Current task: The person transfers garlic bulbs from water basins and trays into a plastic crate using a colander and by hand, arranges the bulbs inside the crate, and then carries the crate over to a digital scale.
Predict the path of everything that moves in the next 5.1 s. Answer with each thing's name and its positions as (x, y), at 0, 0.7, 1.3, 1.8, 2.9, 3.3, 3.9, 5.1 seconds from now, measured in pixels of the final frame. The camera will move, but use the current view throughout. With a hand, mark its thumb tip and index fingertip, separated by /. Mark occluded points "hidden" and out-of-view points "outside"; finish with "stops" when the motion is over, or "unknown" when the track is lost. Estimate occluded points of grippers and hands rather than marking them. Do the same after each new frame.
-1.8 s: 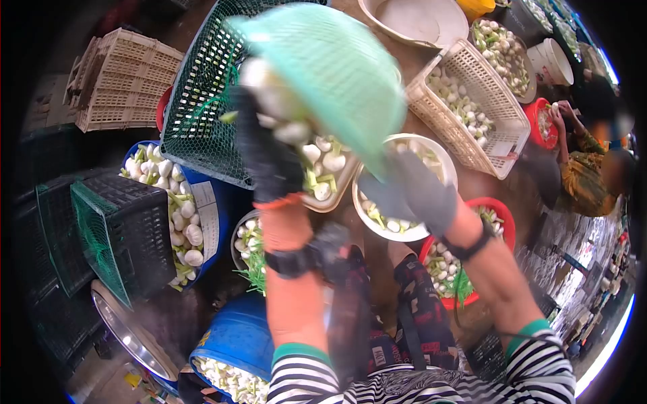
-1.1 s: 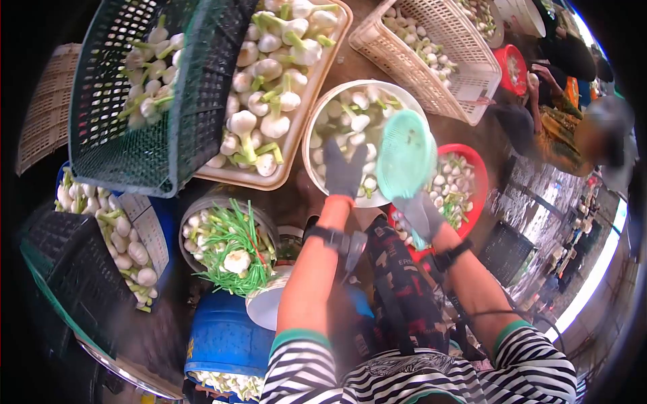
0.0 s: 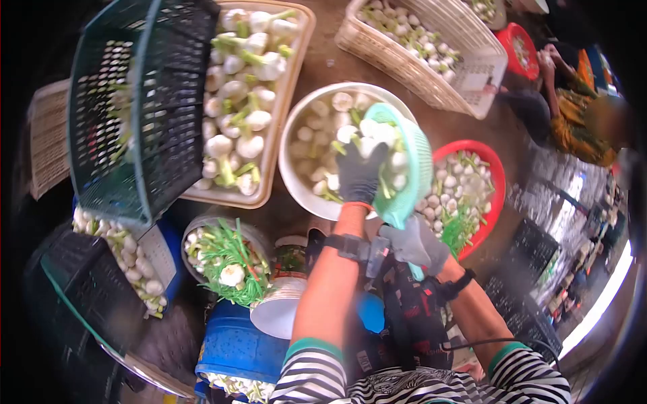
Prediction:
mint green plastic colander with handle: (403, 164) (99, 102) (422, 155) (385, 148) (434, 120) (123, 39) (337, 4) (367, 150)
scoop of garlic bulbs: (376, 146) (122, 160) (129, 124) hidden hidden hidden hidden hidden
scoop of garlic bulbs: hidden hidden hidden (347, 148) (371, 83) (69, 108) (106, 126) hidden
left hand: (387, 151)/(354, 134) (70, 162)/(89, 144) (289, 224)/(282, 209) (323, 136)/(300, 142) (360, 91)/(311, 94) (63, 112)/(77, 97) (98, 139)/(117, 131) (110, 186)/(105, 183)
right hand: (389, 240)/(389, 242) (113, 145)/(124, 134) (394, 226)/(392, 223) (368, 197)/(372, 202) (419, 265)/(410, 259) (92, 155)/(105, 137) (259, 170)/(274, 160) (116, 134)/(122, 114)

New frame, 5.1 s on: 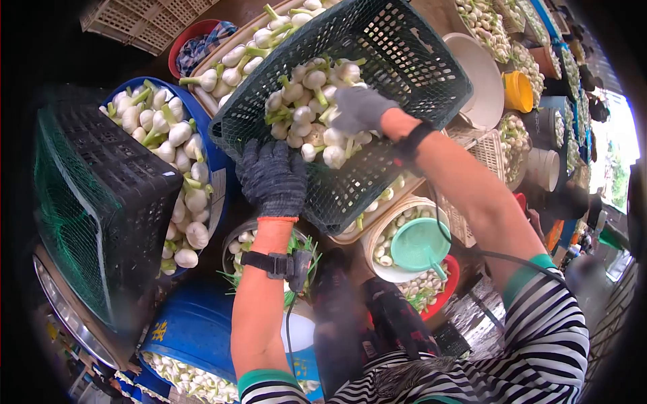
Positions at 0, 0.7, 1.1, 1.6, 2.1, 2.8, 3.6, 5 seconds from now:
dark green net-lined plastic crate: (342, 111) (338, 116) (336, 111) (333, 114) (330, 116) (332, 125) (366, 151) (430, 308)
left hand: (294, 158)/(282, 145) (294, 153)/(284, 143) (291, 149)/(284, 141) (292, 149)/(283, 140) (292, 149)/(283, 140) (292, 150)/(283, 138) (279, 215)/(264, 200) (396, 313)/(390, 308)
right hand: (337, 124)/(347, 110) (326, 137)/(316, 135) (331, 115)/(326, 110) (349, 77)/(351, 71) (319, 70)/(324, 65) (312, 87)/(328, 80) (511, 118)/(502, 107) (456, 330)/(455, 329)

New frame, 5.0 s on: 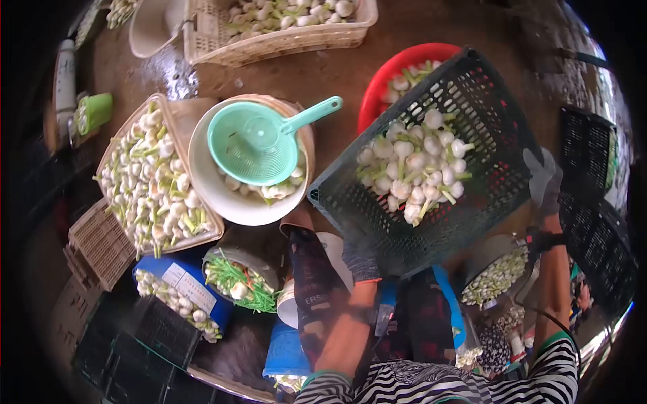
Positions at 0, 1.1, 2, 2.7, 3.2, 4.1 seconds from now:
mint green plastic colander with handle: (253, 143) (250, 155) (435, 269) (442, 271) (424, 248) (299, 270)
dark green net-lined plastic crate: (425, 167) (390, 162) (393, 148) stops
left hand: (364, 231)/(358, 227) (365, 228)/(367, 226) (223, 272)/(218, 265) (260, 326)/(252, 321) (218, 355)/(223, 348) (183, 331)/(184, 331)
right hand: (529, 154)/(531, 152) (306, 143)/(312, 133) (375, 323)/(364, 309) (452, 292)/(443, 295) (440, 297)/(437, 295) (348, 337)/(362, 329)

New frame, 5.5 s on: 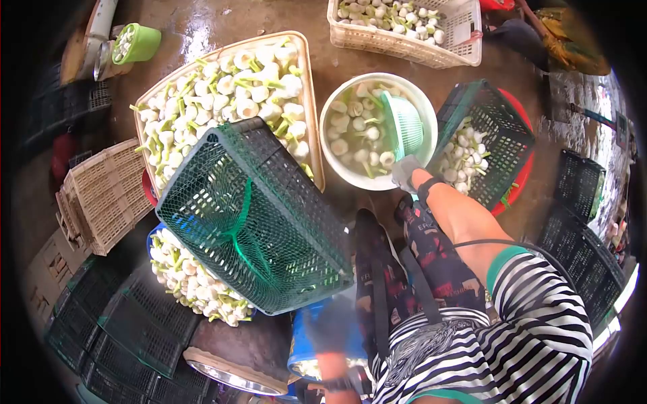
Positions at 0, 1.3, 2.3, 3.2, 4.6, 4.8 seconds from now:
mint green plastic colander with handle: (402, 126) (415, 123) (425, 137) (252, 263) (416, 135) (386, 152)
scoop of garlic bulbs: hidden (376, 137) (400, 131) hidden (258, 221) (258, 221)
scoop of garlic bulbs: hidden hidden hidden hidden (399, 130) (346, 156)
left hand: (344, 309)/(336, 297) (349, 134)/(332, 140) (401, 124)/(379, 122) (253, 261)/(250, 253) (375, 124)/(372, 129) (305, 187)/(302, 178)
right hand: (400, 182)/(399, 181) (413, 171)/(418, 171) (415, 200)/(417, 201) (350, 270)/(339, 242) (427, 209)/(426, 209) (405, 254)/(405, 250)

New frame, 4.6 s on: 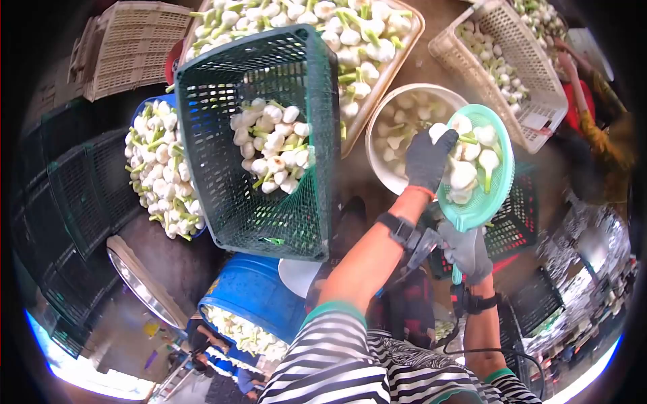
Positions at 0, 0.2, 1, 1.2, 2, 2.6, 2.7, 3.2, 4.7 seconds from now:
mint green plastic colander with handle: (477, 169) (473, 164) (443, 126) (455, 167) (434, 160) (448, 163) stops
scoop of garlic bulbs: (465, 155) (435, 140) (261, 150) hidden hidden hidden hidden hidden hidden
left hand: (450, 134)/(439, 137) (391, 137)/(387, 128) (243, 187)/(237, 183) (290, 149)/(266, 142) (259, 136)/(242, 144) (251, 155)/(248, 145) (248, 147)/(241, 141) (262, 151)/(253, 156) (228, 94)/(240, 94)
right hand: (444, 236)/(444, 235) (421, 265)/(424, 260) (407, 225)/(409, 229) (418, 245)/(422, 252) (404, 241)/(407, 242) (416, 236)/(418, 232) (419, 236)/(420, 231) (410, 233)/(414, 233) (416, 227)/(416, 224)

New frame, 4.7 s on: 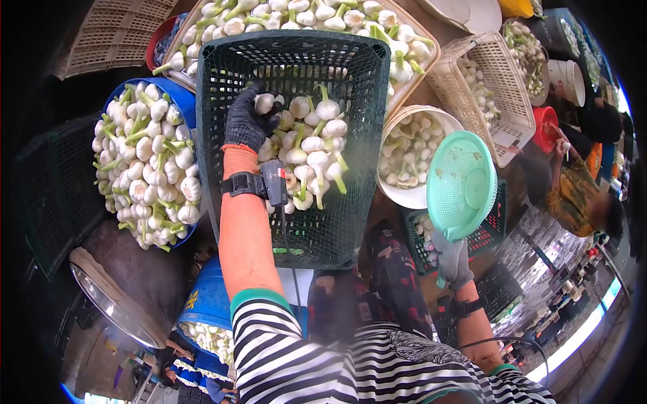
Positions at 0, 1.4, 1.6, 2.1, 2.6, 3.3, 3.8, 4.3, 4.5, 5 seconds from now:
mint green plastic colander with handle: (462, 185) (459, 182) (461, 180) (462, 188) (469, 192) (419, 153) (452, 180) (371, 202) (300, 144) (444, 134)
scoop of garlic bulbs: hidden hidden hidden hidden hidden hidden (434, 158) (388, 149) (363, 146) (287, 140)
left hand: (254, 87)/(264, 89) (331, 111)/(338, 99) (328, 106)/(337, 96) (323, 120)/(316, 104) (324, 109)/(306, 94) (403, 130)/(381, 131) (442, 160)/(433, 150) (344, 150)/(327, 132) (267, 137)/(261, 137) (260, 139)/(256, 150)
right hand: (435, 234)/(434, 231) (433, 228)/(436, 229) (434, 227)/(437, 228) (437, 232)/(439, 234) (443, 233)/(443, 234) (402, 182)/(400, 184) (430, 229)/(429, 224) (425, 262)/(425, 242) (375, 207)/(379, 188) (414, 223)/(402, 223)

